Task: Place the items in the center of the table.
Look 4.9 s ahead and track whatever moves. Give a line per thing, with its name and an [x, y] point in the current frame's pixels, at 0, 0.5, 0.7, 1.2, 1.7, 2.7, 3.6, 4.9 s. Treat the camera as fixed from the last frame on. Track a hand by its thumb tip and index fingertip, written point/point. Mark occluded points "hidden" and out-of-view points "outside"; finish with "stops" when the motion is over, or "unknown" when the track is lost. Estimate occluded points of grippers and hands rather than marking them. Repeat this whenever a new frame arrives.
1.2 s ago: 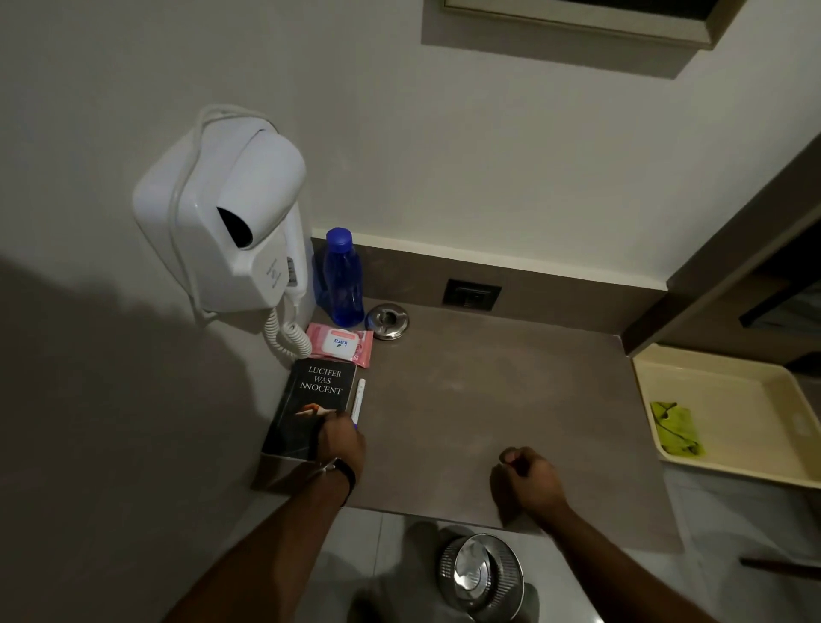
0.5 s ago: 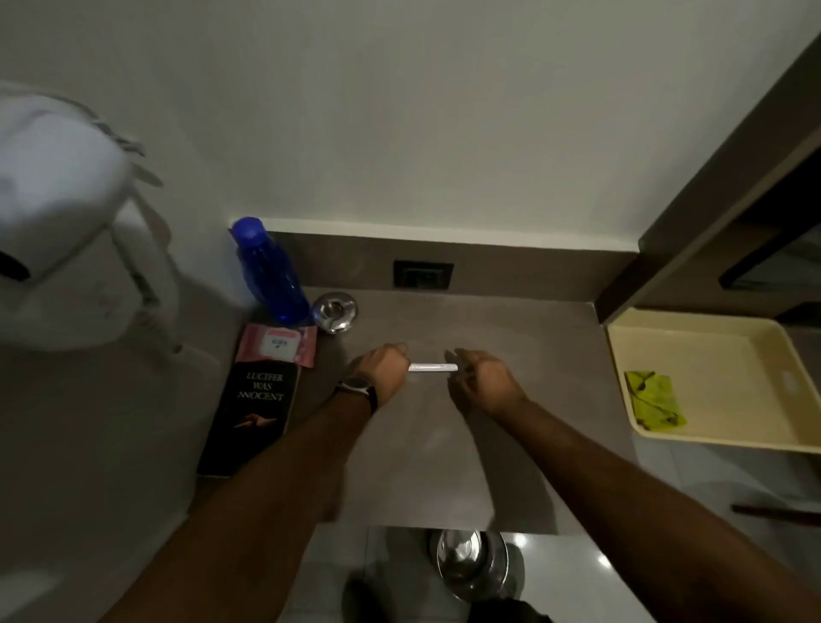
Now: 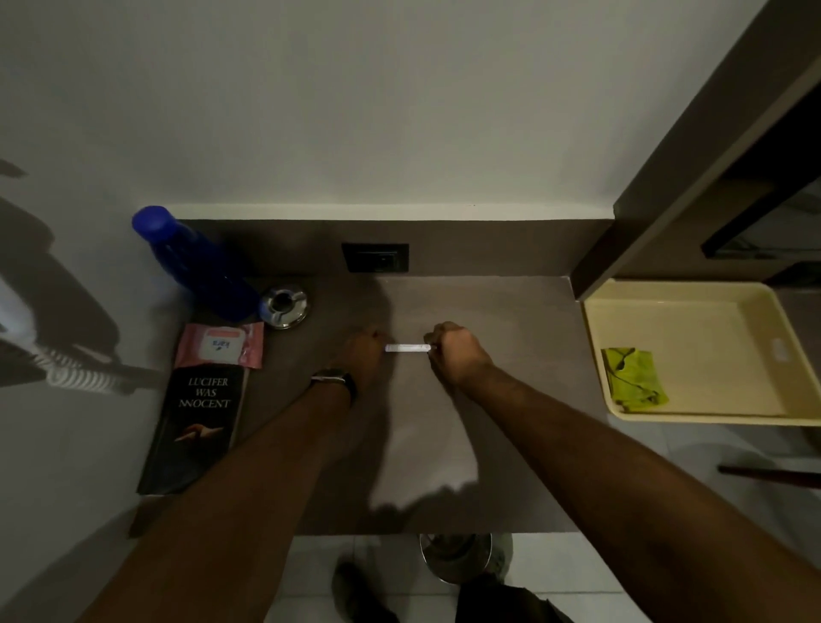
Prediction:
black paperback book: [195, 428] [195, 428] [197, 427] [279, 439] [397, 426] [399, 419] stops
pink wet wipes pack: [221, 346] [221, 346] [221, 346] [221, 346] [221, 346] [219, 347] [283, 354] [332, 423]
left hand: [381, 350]/[383, 340] [280, 401]/[248, 381] [216, 438]/[159, 430] [277, 451]/[261, 435] [383, 436]/[363, 418] [250, 356]/[236, 335] [285, 376]/[269, 337] [307, 353]/[264, 344]
right hand: [437, 344]/[432, 349] [461, 383]/[473, 358] [445, 412]/[450, 389] [318, 446]/[329, 440] [436, 429]/[432, 420] [453, 418]/[456, 412] [458, 446]/[465, 439] [457, 447]/[468, 438]

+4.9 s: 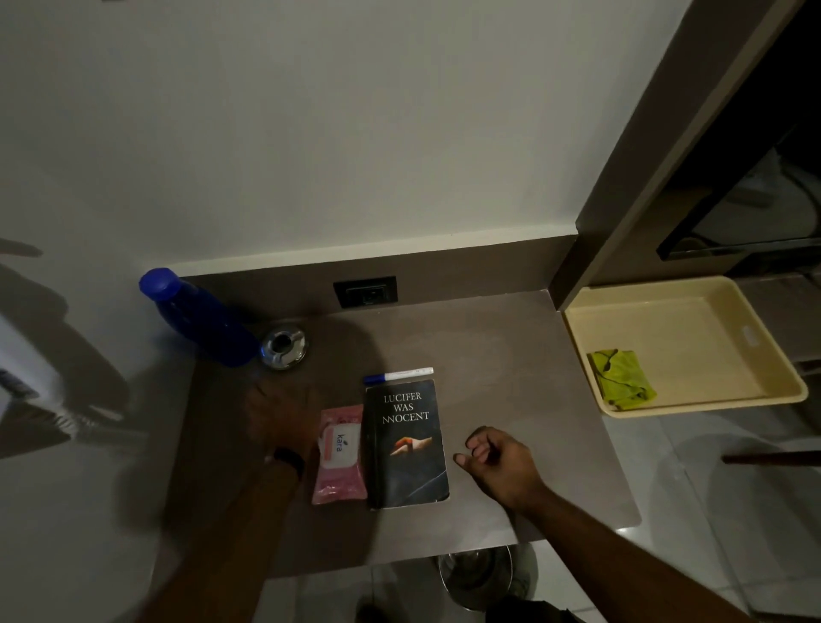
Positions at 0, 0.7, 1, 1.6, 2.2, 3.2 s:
round steel ashtray: [283, 347] [293, 341] [432, 312] [510, 325] [501, 327] [501, 327]
blue plastic water bottle: [200, 319] [200, 319] [200, 319] [200, 319] [200, 319] [352, 316]
left hand: [310, 389]/[268, 385] [308, 353]/[298, 338] [438, 336]/[438, 318] [509, 347]/[514, 323] [237, 328]/[157, 341] [370, 314]/[336, 291]
right hand: [463, 463]/[472, 453] [461, 462]/[473, 452] [492, 429]/[498, 433] [531, 339]/[527, 335] [492, 474]/[484, 457] [512, 474]/[501, 465]

